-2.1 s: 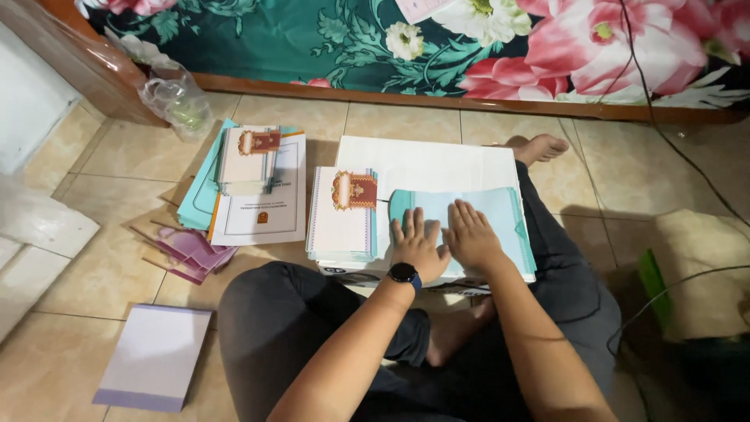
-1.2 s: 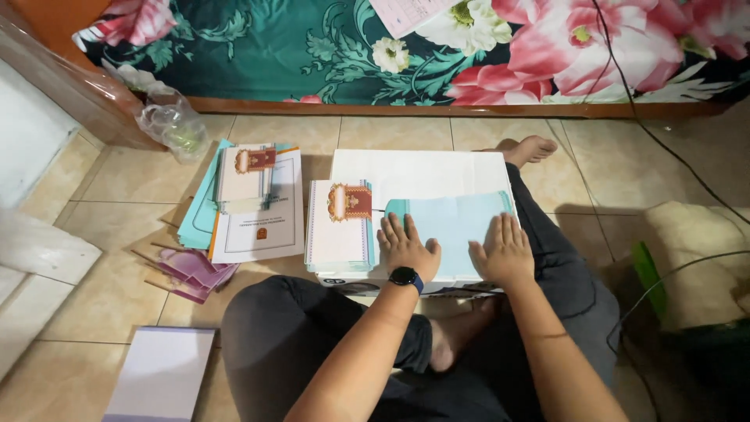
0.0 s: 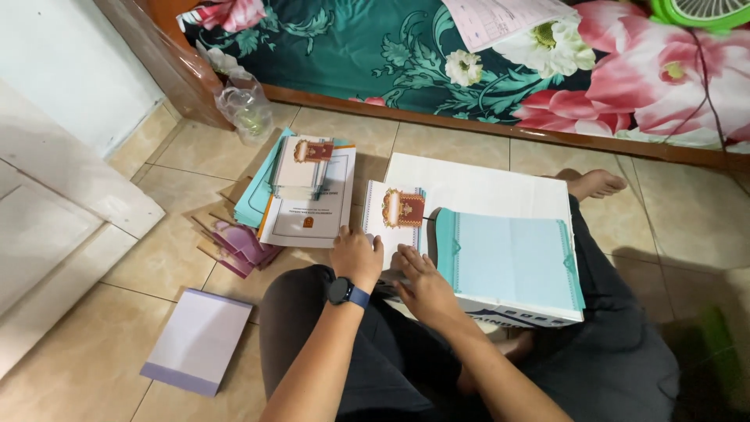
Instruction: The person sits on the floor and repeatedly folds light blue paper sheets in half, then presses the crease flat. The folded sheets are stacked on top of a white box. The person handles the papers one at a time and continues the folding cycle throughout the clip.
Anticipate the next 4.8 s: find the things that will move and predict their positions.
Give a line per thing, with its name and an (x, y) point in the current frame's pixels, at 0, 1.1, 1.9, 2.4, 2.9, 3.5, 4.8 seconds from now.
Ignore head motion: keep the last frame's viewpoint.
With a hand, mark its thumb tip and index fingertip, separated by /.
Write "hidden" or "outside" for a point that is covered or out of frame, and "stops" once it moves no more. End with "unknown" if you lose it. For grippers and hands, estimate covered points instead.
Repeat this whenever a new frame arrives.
light blue folding card with brown emblem: (395, 223) (396, 222) (476, 207) (511, 220) (494, 233) (529, 251) (495, 259)
left hand: (377, 240)/(360, 235) (366, 230)/(367, 229) (481, 291)/(478, 260) (465, 239)/(465, 208) (493, 249)/(475, 218) (449, 257)/(442, 238) (475, 269)/(454, 241)
right hand: (394, 285)/(397, 254) (398, 284)/(397, 255) (477, 238)/(476, 245) (506, 236)/(521, 226) (508, 253)/(507, 244) (593, 271)/(587, 265) (550, 279)/(584, 270)

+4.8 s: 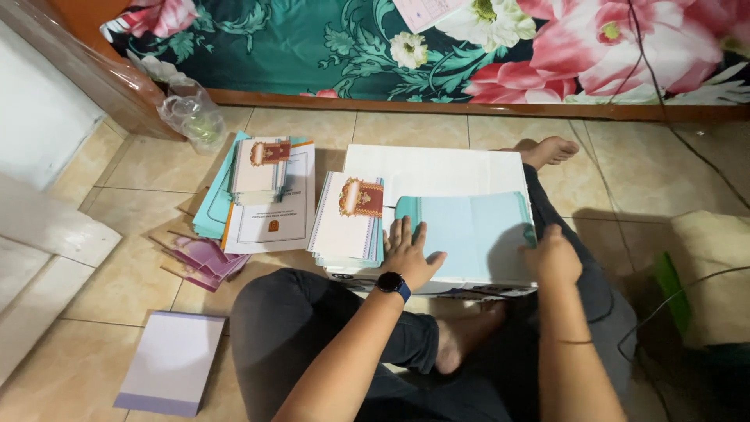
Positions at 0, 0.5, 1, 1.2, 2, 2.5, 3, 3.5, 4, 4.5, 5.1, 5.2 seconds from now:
light blue folding card with brown emblem: (349, 217) (349, 217) (349, 217) (349, 217) (349, 217) (349, 217) (349, 217) (386, 206) (440, 203) (451, 206) (473, 225) (470, 227)
left hand: (444, 250)/(422, 224) (440, 253)/(421, 225) (437, 252)/(420, 225) (436, 252)/(420, 226) (435, 256)/(419, 228) (436, 258)/(420, 231) (341, 243)/(315, 233) (392, 236)/(390, 230) (410, 213)/(407, 207) (412, 216)/(409, 199) (418, 231)/(395, 198) (416, 234)/(408, 199)
right hand: (520, 249)/(552, 236) (456, 227)/(466, 206) (459, 251)/(467, 226) (458, 220)/(468, 199) (492, 254)/(515, 234) (466, 227)/(488, 207) (365, 270)/(362, 248) (413, 228)/(396, 214) (466, 213)/(462, 203) (459, 220)/(470, 218) (524, 234)/(530, 232) (514, 235)/(529, 231)

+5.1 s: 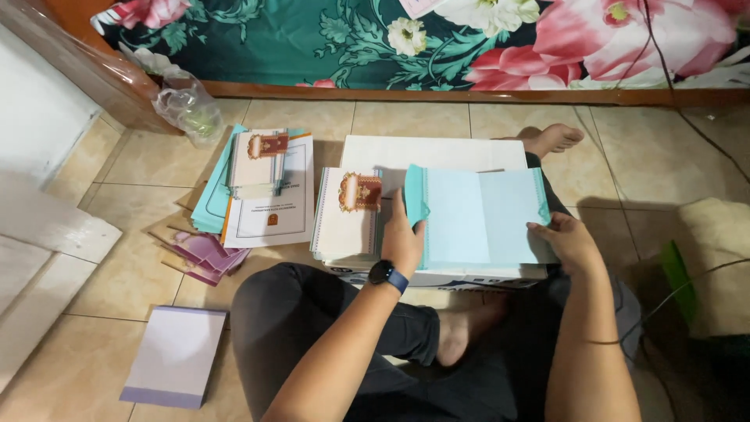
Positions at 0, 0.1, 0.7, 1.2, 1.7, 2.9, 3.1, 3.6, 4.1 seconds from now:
stack of opened light blue sheets: hidden hidden hidden hidden hidden hidden (472, 230) (517, 195) (508, 214)
light blue folding card with brown emblem: (478, 217) (475, 219) (467, 227) (466, 228) (467, 228) (467, 228) (472, 231) hidden hidden
left hand: (422, 224)/(398, 191) (420, 227)/(412, 192) (445, 237)/(419, 221) (443, 252)/(446, 227) (445, 251)/(447, 223) (437, 240)/(417, 213) (441, 227)/(410, 202) (429, 203)/(426, 183) (435, 208)/(423, 194)
right hand: (530, 225)/(537, 223) (520, 227)/(536, 222) (515, 235)/(533, 226) (516, 234)/(534, 224) (484, 250)/(490, 227) (503, 220)/(531, 198) (524, 226)/(546, 211) (573, 211)/(576, 200) (544, 229)/(554, 213)

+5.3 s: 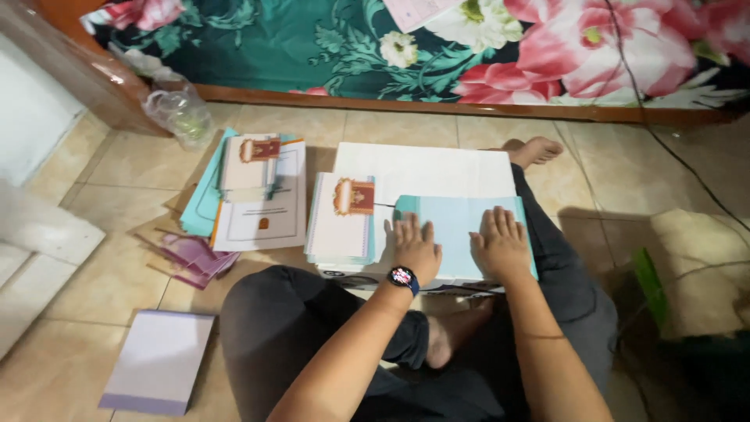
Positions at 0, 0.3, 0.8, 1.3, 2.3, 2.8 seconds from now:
light blue folding card with brown emblem: (342, 217) (342, 217) (362, 217) (490, 204) (475, 214) (459, 235)
left hand: (439, 244)/(428, 223) (343, 211)/(325, 202) (350, 228)/(343, 223) (444, 202)/(434, 186) (419, 204)/(407, 210) (406, 231)/(412, 205)
right hand: (474, 234)/(490, 213) (438, 241)/(444, 216) (418, 236)/(416, 228) (491, 222)/(497, 211) (525, 225)/(534, 222) (504, 239)/(513, 237)

